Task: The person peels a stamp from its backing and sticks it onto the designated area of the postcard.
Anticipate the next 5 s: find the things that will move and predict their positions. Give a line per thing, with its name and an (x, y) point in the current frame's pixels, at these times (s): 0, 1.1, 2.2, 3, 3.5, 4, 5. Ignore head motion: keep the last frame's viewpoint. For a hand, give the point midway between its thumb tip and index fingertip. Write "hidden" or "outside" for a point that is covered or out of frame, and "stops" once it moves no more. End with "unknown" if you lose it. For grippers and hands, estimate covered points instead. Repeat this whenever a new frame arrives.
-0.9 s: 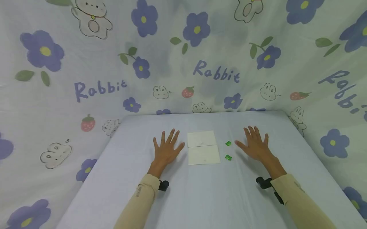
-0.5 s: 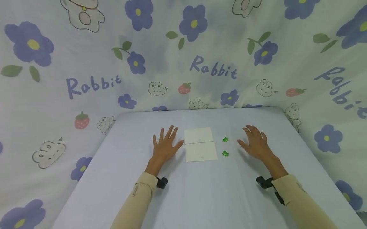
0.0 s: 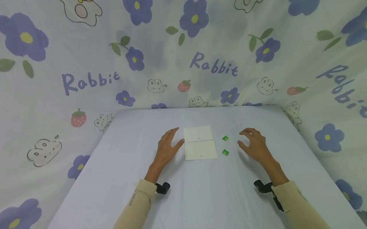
left hand: (175, 134) (182, 135) (189, 138) (196, 140) (199, 140) (201, 141) (207, 143)
right hand: (234, 139) (229, 143) (227, 146) (226, 148) (226, 148) (225, 150) (224, 151)

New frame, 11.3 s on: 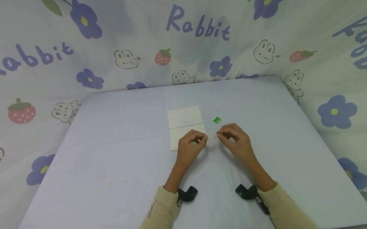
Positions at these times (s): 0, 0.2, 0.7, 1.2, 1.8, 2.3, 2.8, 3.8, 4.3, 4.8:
green postage stamp: (216, 135) (215, 134) (211, 136) (209, 135) (210, 137) (207, 135) (206, 135) (206, 135) (207, 135) (209, 137)
right hand: (213, 136) (212, 138) (206, 142) (206, 142) (208, 141) (211, 138) (211, 137) (215, 138) (210, 136) (206, 139)

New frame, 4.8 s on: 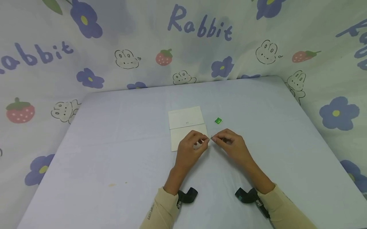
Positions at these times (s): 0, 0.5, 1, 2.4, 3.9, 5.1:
green postage stamp: (210, 138) (211, 137) (210, 138) (210, 137) (212, 133) (207, 124)
left hand: (202, 141) (204, 140) (201, 137) (175, 126) (166, 124) (166, 125)
right hand: (207, 140) (208, 138) (208, 139) (208, 138) (210, 133) (205, 124)

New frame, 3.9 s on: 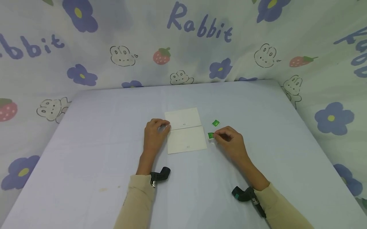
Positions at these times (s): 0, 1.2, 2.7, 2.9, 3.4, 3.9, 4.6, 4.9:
green postage stamp: (211, 135) (206, 126) (200, 118) (199, 117) (197, 114) (196, 111) (193, 110) (193, 109)
right hand: (209, 136) (203, 126) (197, 118) (197, 117) (195, 114) (193, 111) (191, 109) (191, 109)

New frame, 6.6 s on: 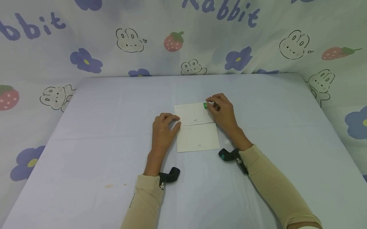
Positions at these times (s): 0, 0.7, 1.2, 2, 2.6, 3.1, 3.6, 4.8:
green postage stamp: hidden hidden hidden hidden hidden (220, 104) (220, 104) (226, 114)
right hand: (201, 103) (199, 109) (201, 104) (202, 102) (201, 107) (209, 104) (217, 103) (224, 114)

